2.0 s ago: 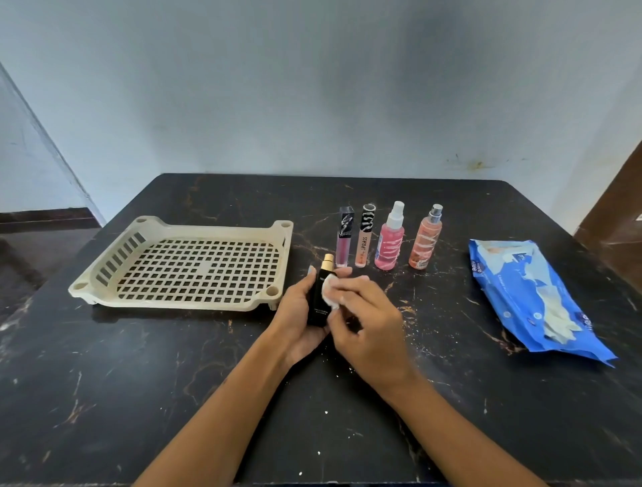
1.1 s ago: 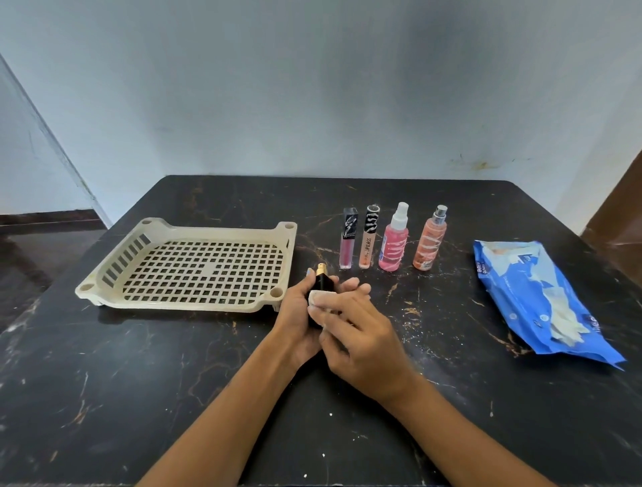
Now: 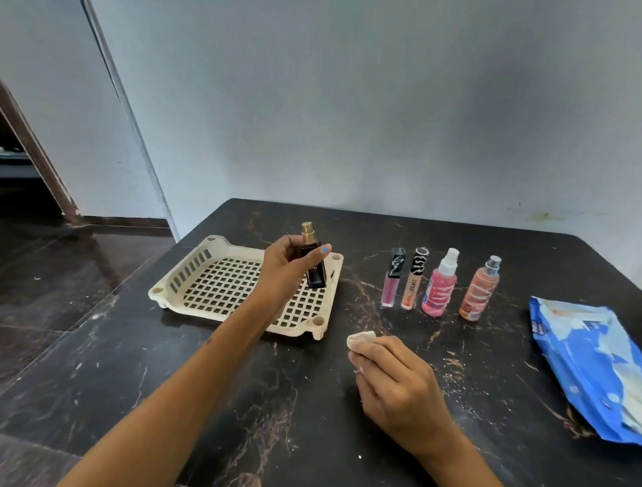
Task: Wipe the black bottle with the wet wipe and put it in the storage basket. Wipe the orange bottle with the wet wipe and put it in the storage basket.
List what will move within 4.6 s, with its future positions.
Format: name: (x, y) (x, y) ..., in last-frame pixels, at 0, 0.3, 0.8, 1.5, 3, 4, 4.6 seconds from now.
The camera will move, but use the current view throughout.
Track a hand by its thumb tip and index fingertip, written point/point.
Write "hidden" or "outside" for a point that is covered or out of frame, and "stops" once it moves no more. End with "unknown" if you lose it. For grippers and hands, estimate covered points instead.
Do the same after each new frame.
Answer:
folded white wet wipe: (360, 339) (362, 337) (362, 337) hidden (412, 320) (385, 312) (389, 303)
orange spray bottle: (480, 292) (480, 292) (480, 292) (483, 293) (375, 325) (374, 327) (380, 332)
left hand: (326, 249)/(319, 244) (320, 262)/(315, 247) (332, 263)/(315, 241) (498, 255)/(497, 247) (370, 291)/(398, 301) (367, 296)/(395, 299) (375, 302)/(398, 307)
right hand: (361, 347)/(354, 347) (364, 348)/(356, 350) (365, 352)/(355, 351) (374, 368)/(377, 362) (413, 325)/(407, 317) (395, 319)/(386, 306) (402, 314)/(390, 299)

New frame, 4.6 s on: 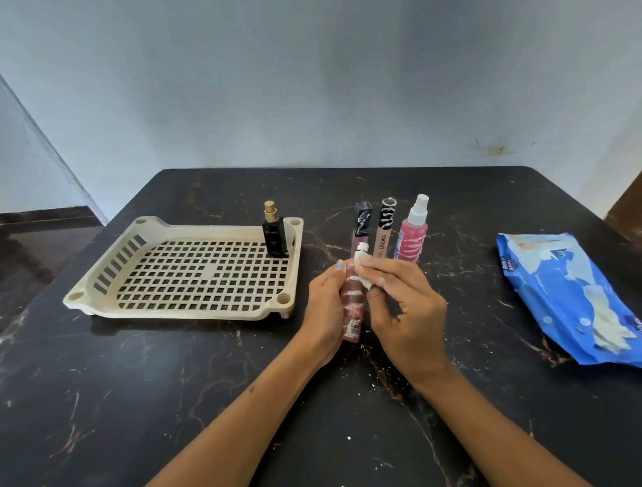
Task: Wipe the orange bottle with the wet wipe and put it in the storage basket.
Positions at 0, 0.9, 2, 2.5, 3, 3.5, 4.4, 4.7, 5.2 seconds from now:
folded white wet wipe: (361, 266) (372, 260) (352, 297) (361, 280) (356, 288) (360, 272) (368, 264) (362, 265) (374, 269)
orange spray bottle: (354, 297) (362, 303) (343, 290) (345, 289) (348, 291) (350, 292) stops
left hand: (345, 267)/(371, 268) (356, 268)/(385, 278) (336, 261)/(364, 258) (339, 257)/(366, 264) (344, 269)/(371, 267) (346, 270)/(374, 262) (350, 261)/(382, 261) stops
right hand: (376, 276)/(362, 262) (388, 269)/(375, 258) (365, 296)/(352, 288) (370, 284)/(360, 273) (367, 289)/(357, 280) (373, 277)/(363, 263) (380, 272)/(372, 258) (377, 273)/(367, 258) (385, 277)/(374, 259)

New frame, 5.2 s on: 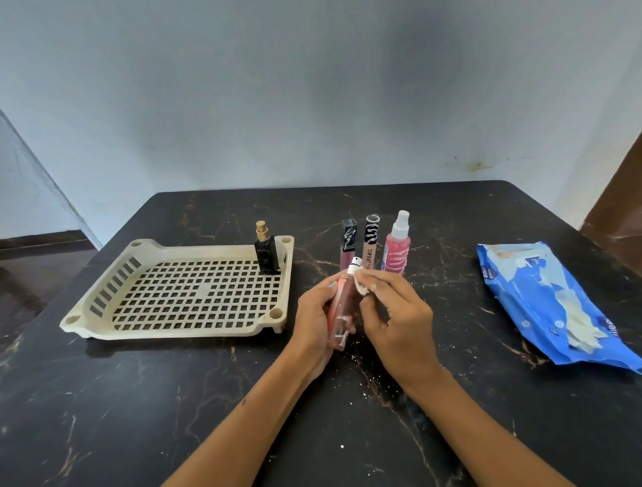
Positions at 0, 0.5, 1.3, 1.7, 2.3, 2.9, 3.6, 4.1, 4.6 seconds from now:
folded white wet wipe: (360, 282) (353, 289) (344, 310) (339, 326) (346, 314) (338, 297) (326, 325) (336, 317) (360, 286)
orange spray bottle: (342, 307) (341, 305) (333, 301) (331, 302) (333, 301) (334, 303) (328, 301) (331, 303) (345, 310)
left hand: (335, 284)/(365, 276) (336, 286)/(364, 271) (327, 283)/(351, 284) (325, 286)/(345, 285) (324, 283)/(346, 279) (330, 284)/(344, 274) (327, 286)/(351, 290) (323, 281)/(351, 287) (348, 283)/(365, 288)
right hand: (371, 288)/(360, 272) (363, 294)/(353, 280) (355, 312)/(343, 303) (352, 325)/(340, 319) (355, 313)/(345, 309) (352, 316)/(335, 296) (326, 333)/(325, 331) (349, 325)/(339, 322) (374, 295)/(364, 276)

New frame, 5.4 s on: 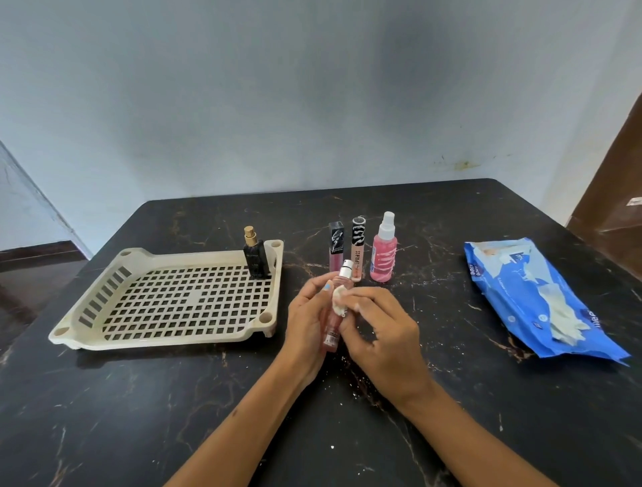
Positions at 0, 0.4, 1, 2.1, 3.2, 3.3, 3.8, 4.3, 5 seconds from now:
folded white wet wipe: (339, 300) (340, 301) (355, 291) (351, 288) (329, 308) (344, 294) (321, 327) (325, 309) (323, 344)
orange spray bottle: (335, 312) (331, 311) (339, 316) (338, 314) (327, 308) (332, 311) (323, 305) (324, 314) (318, 312)
left hand: (336, 288)/(346, 274) (331, 285)/(346, 281) (336, 285)/(350, 280) (330, 283)/(354, 286) (325, 279)/(352, 289) (332, 280)/(354, 283) (315, 279)/(343, 291) (321, 281)/(348, 294) (311, 284)/(337, 288)
right hand: (349, 305)/(339, 293) (350, 308)/(343, 295) (361, 295)/(356, 278) (362, 299)/(353, 274) (342, 314)/(331, 303) (361, 303)/(347, 283) (335, 329)/(321, 318) (341, 317)/(324, 298) (334, 345)/(335, 366)

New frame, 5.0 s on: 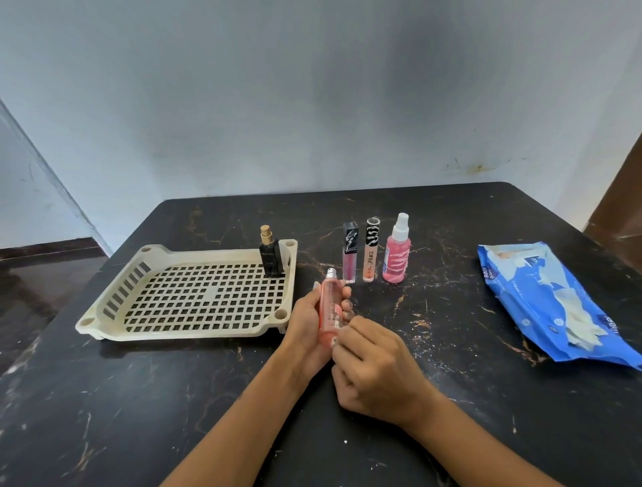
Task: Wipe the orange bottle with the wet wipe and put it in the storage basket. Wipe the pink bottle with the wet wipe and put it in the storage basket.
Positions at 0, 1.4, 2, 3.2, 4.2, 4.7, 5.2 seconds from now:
folded white wet wipe: (336, 340) (371, 283) (339, 329) (328, 334) (331, 331) (335, 326) (346, 319)
orange spray bottle: (331, 310) (356, 323) (346, 305) (240, 254) stops
left hand: (324, 283)/(350, 287) (356, 289)/(379, 303) (360, 279)/(372, 280) (245, 243)/(241, 228) (248, 251)/(241, 224) (317, 214)/(307, 190) (414, 218)/(409, 214)
right hand: (347, 342)/(348, 362) (380, 294)/(371, 274) (347, 344)/(333, 343) (338, 341)/(334, 349) (340, 342)/(335, 348) (343, 337)/(340, 341) (358, 325)/(350, 329)

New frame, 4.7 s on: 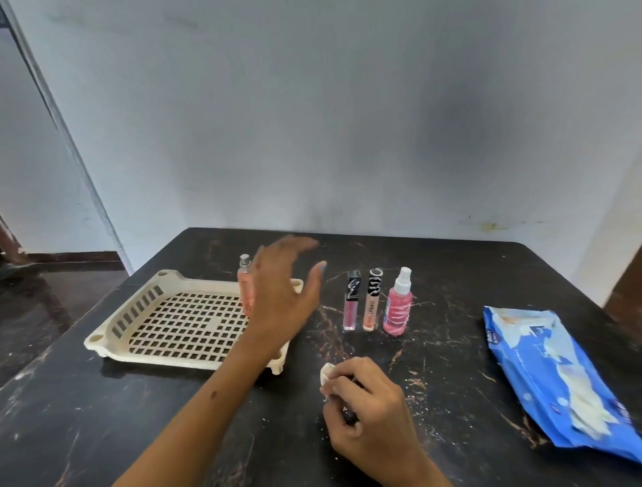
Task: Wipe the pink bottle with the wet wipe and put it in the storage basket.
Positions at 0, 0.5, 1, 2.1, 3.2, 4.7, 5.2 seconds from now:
folded white wet wipe: (327, 375) (339, 369) (351, 363) (361, 370) (347, 339) (349, 354) (348, 345)
pink spray bottle with white nozzle: (398, 307) (406, 310) (368, 287) (333, 335) (332, 353) (335, 355) (335, 358)
left hand: (322, 261)/(315, 237) (417, 273)/(413, 268) (359, 233)/(359, 230) (319, 305)/(348, 310) (329, 313)/(352, 323) (333, 315)/(354, 322) (332, 320)/(361, 330)
right hand: (334, 388)/(331, 391) (351, 377)/(342, 379) (352, 371)/(346, 372) (367, 367)/(363, 373) (356, 347)/(344, 330) (358, 358)/(346, 345) (355, 353)/(345, 337)

